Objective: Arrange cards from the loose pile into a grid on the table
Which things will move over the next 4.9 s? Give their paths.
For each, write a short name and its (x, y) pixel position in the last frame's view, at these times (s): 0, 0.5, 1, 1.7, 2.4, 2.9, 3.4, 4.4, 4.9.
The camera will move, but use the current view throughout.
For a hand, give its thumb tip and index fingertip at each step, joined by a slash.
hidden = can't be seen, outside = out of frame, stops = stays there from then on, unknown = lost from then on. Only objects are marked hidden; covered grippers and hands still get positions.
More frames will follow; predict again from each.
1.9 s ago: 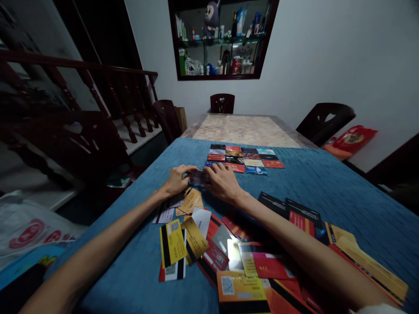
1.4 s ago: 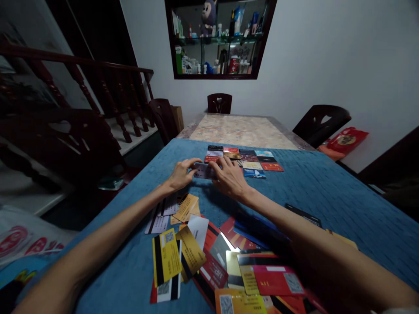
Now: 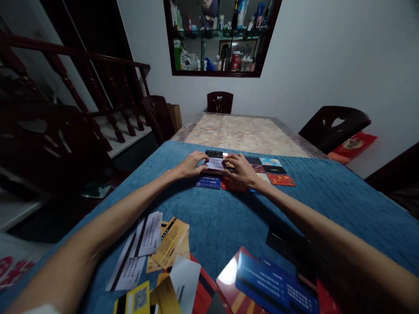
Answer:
blue card with white text: (263, 280) (263, 280) (263, 280) (263, 280) (263, 280) (263, 280) (263, 280) (264, 279) (245, 245)
left hand: (206, 168)/(209, 164) (205, 163)/(208, 160) (206, 163)/(209, 160) (207, 163)/(209, 161) (207, 170)/(209, 170) (218, 198)/(222, 197) (245, 250)/(249, 246) (249, 291)/(254, 271) (236, 250)/(238, 241)
right hand: (223, 170)/(220, 165) (220, 163)/(218, 160) (220, 164)/(218, 162) (221, 163)/(219, 162) (227, 172)/(223, 170) (237, 195)/(232, 193) (259, 231)/(256, 234) (263, 259)/(260, 256) (258, 274)/(252, 246)

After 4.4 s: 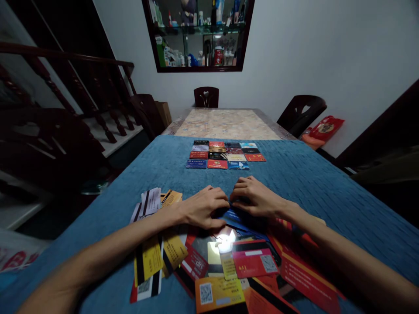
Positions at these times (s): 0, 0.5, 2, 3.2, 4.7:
blue card with white text: (234, 218) (223, 201) (221, 185) (204, 171) (195, 164)
left hand: (224, 224)/(228, 213) (216, 203)/(218, 199) (211, 193)/(218, 180) (199, 179)/(203, 164) (190, 168)/(193, 163)
right hand: (233, 204)/(232, 204) (230, 214)/(227, 201) (234, 194)/(226, 180) (218, 179)/(212, 165) (205, 169)/(202, 163)

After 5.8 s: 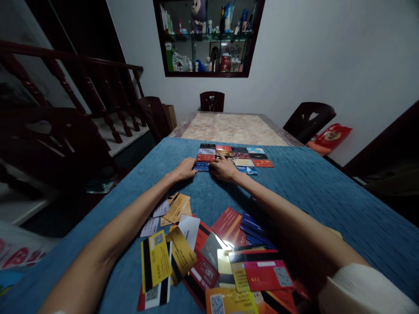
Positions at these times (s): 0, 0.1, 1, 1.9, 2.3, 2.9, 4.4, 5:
red card with white text: (228, 226) (228, 226) (228, 226) (227, 224) (226, 217) (226, 216) (226, 201) (228, 197)
left hand: (197, 170)/(197, 166) (196, 170)/(197, 166) (203, 178)/(205, 171) (231, 240)/(226, 218) (225, 221)/(220, 217) (228, 226)/(219, 222) (214, 202)/(224, 192) (216, 206)/(227, 184)
right hand: (211, 171)/(210, 168) (212, 171)/(210, 167) (237, 185)/(233, 179) (235, 225)/(228, 217) (233, 217)/(228, 210) (232, 221)/(229, 212) (236, 207)/(228, 193) (237, 205)/(233, 189)

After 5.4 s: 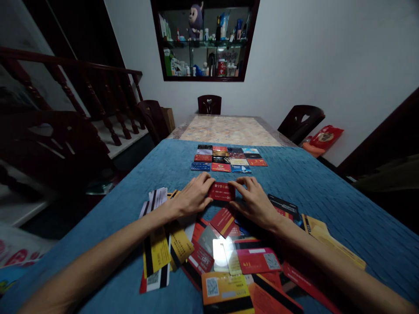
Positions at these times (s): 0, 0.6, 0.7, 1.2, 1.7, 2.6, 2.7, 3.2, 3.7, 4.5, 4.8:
red card with white text: (221, 192) (209, 172) (208, 169) (203, 157) (204, 156) (203, 158) stops
left hand: (211, 198)/(217, 186) (200, 178)/(203, 173) (199, 174)/(201, 170) (196, 161)/(198, 159) (197, 160)/(200, 159) (197, 160)/(200, 160) (197, 160)/(200, 160) (196, 160)/(198, 158) (184, 171)/(187, 169) (161, 197)/(170, 185) (165, 195)/(173, 186)
right hand: (231, 199)/(227, 183) (217, 179)/(216, 172) (215, 174)/(214, 170) (209, 161)/(208, 158) (210, 160)/(210, 159) (209, 160)/(209, 160) (209, 160)/(209, 160) (209, 160)/(209, 158) (210, 166)/(208, 165) (167, 216)/(163, 206) (169, 218)/(168, 208)

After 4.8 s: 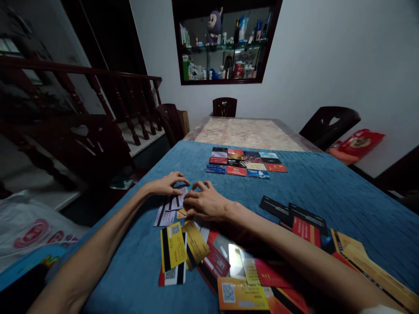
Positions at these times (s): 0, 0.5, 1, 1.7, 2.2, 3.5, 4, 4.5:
pale lavender card: (178, 199) (191, 193) (195, 192) (196, 189) (201, 188) (203, 184) (203, 183) (205, 179)
left hand: (181, 193)/(189, 186) (187, 197)/(194, 188) (191, 198)/(195, 189) (192, 190)/(197, 188) (192, 187)/(202, 182) (194, 184)/(201, 176) (196, 189)/(200, 176) (196, 186)/(200, 172)
right hand: (185, 216)/(185, 206) (199, 204)/(198, 194) (200, 204)/(198, 194) (207, 187)/(206, 189) (211, 186)/(206, 181) (213, 187)/(210, 176) stops

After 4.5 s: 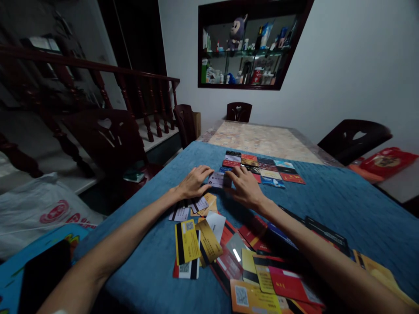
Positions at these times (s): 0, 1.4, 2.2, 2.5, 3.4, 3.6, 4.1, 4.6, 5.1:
pale lavender card: (220, 180) (234, 154) (234, 155) stops
yellow card with black stripe and QR code: (187, 241) hidden hidden hidden hidden hidden hidden (186, 234) (228, 209)
left hand: (210, 186)/(215, 173) (228, 158)/(229, 154) (228, 159)/(230, 156) (229, 159)/(230, 157) (228, 159)/(229, 156) (227, 163)/(229, 160) (223, 184)/(228, 179) (226, 194)/(232, 190) (231, 194)/(235, 195)
right hand: (227, 188)/(226, 175) (242, 159)/(239, 157) (242, 161)/(238, 160) (241, 161)/(238, 160) (243, 161)/(239, 158) (244, 165)/(239, 161) (228, 202)/(219, 195) (190, 290)/(175, 269) (238, 229)/(221, 218)

